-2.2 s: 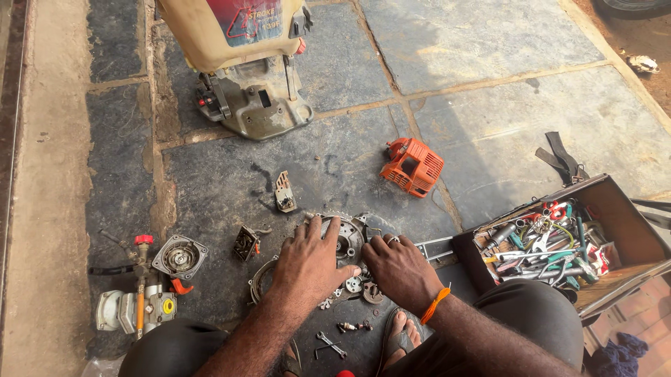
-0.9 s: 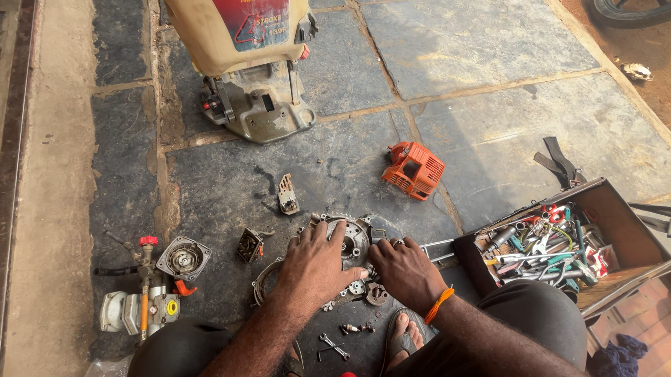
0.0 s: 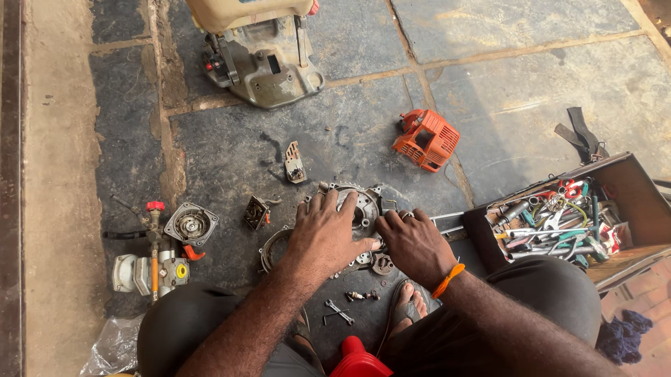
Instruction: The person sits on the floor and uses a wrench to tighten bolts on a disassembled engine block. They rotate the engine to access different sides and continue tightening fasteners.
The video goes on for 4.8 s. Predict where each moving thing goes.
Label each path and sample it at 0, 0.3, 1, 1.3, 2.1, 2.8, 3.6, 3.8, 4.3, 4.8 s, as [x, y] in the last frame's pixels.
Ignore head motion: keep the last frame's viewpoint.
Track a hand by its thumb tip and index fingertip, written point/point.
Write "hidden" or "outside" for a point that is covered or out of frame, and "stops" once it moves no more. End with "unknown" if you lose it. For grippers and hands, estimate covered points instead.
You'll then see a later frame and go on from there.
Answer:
left hand: [375, 249]/[348, 193] [376, 246]/[350, 190] [380, 248]/[354, 192] [380, 245]/[353, 190] [381, 247]/[354, 188] [390, 237]/[376, 196] [342, 146]/[327, 137] [356, 156]/[341, 147] [376, 171]/[359, 159] [374, 184]/[356, 169]
right hand: [393, 240]/[384, 221] [392, 229]/[402, 219] [396, 229]/[410, 222] [396, 229]/[409, 220] [398, 226]/[409, 218] [405, 224]/[411, 213] [399, 226]/[410, 221] [402, 226]/[410, 217] [402, 226]/[414, 220] [396, 229]/[410, 223]

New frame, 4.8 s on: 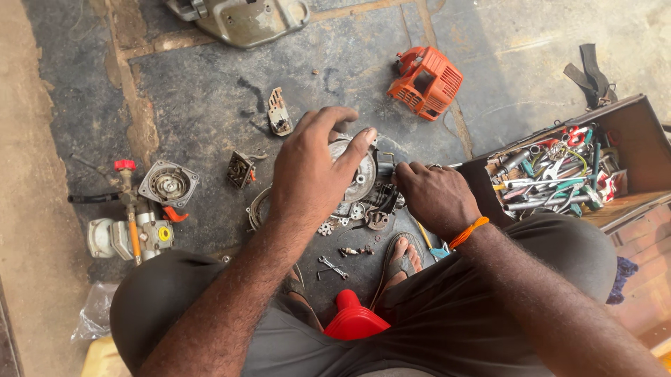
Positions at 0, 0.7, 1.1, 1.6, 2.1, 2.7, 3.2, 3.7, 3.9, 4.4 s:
small metal engine block with flywheel: [353, 176] [340, 184] [338, 189] [346, 181] [347, 175] [347, 172] [346, 172] [346, 166] [348, 163] [355, 169]
thin dark hex key wrench: hidden [387, 183] [391, 187] [383, 168] hidden hidden hidden hidden hidden hidden
left hand: [371, 135]/[351, 119] [332, 226]/[324, 145] [326, 236]/[323, 154] [345, 220]/[328, 141] [373, 217]/[344, 140] [384, 221]/[355, 141] [383, 214]/[351, 141] [388, 209]/[350, 139] [397, 200]/[350, 130] [396, 168]/[344, 114]
right hand: [393, 183]/[408, 177] [390, 235]/[391, 193] [394, 236]/[392, 199] [373, 211]/[382, 198] [397, 198]/[388, 185] [403, 193]/[394, 181] [399, 193]/[396, 182] [405, 191]/[399, 181] [407, 198]/[414, 186] [295, 266]/[291, 263]

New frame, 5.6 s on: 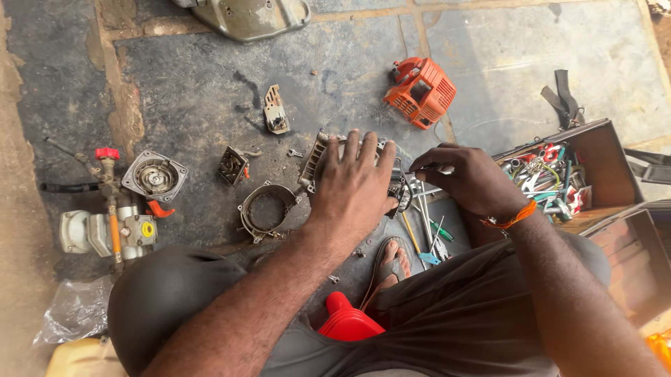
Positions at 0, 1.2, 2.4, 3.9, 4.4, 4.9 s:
thin dark hex key wrench: [419, 171] [412, 178] [401, 188] [408, 177] [407, 178] [416, 169]
right hand: [422, 177]/[415, 169] [413, 184]/[408, 177] [393, 193]/[397, 193] [419, 180]/[409, 174] [426, 182]/[407, 173] [426, 182]/[403, 171]

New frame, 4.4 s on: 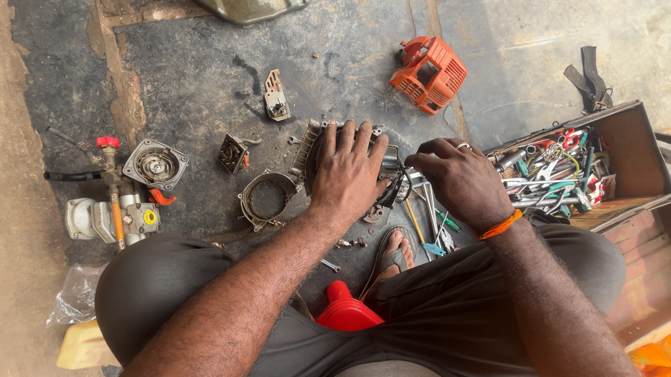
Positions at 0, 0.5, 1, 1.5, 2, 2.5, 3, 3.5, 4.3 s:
right hand: [429, 172]/[408, 162] [429, 172]/[404, 160] [420, 175]/[405, 163] [397, 179]/[404, 181] [411, 172]/[410, 166] [409, 175]/[408, 168] [406, 173]/[411, 166] [403, 177]/[409, 179] [409, 176]/[408, 168]

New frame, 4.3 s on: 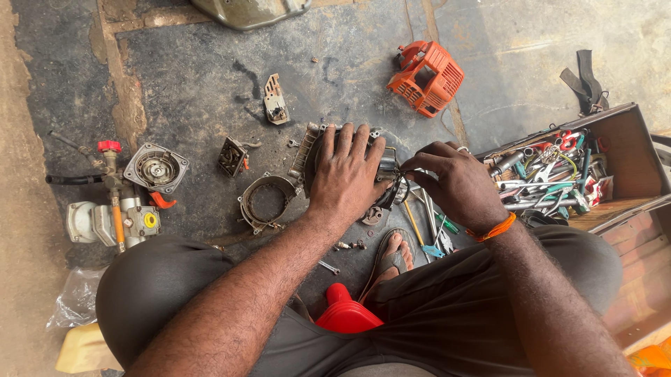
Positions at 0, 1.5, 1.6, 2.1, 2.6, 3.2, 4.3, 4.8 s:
right hand: [408, 178]/[406, 170] [402, 179]/[405, 183] [415, 173]/[416, 173] [408, 177]/[406, 168] stops

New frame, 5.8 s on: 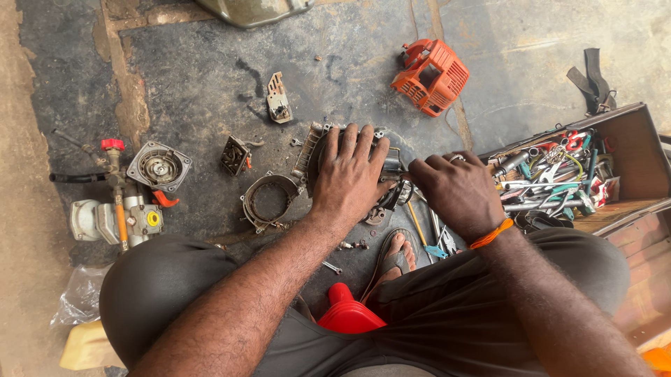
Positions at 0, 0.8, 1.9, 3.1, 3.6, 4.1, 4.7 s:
thin dark hex key wrench: [405, 173] [414, 170] [405, 168] [418, 168] [407, 169] [406, 165] [407, 170]
right hand: [406, 183]/[418, 175] [416, 174]/[415, 170] [409, 178]/[409, 165] [417, 175]/[414, 168] [420, 174]/[409, 167] [414, 181]/[399, 171] [407, 180]/[408, 161]

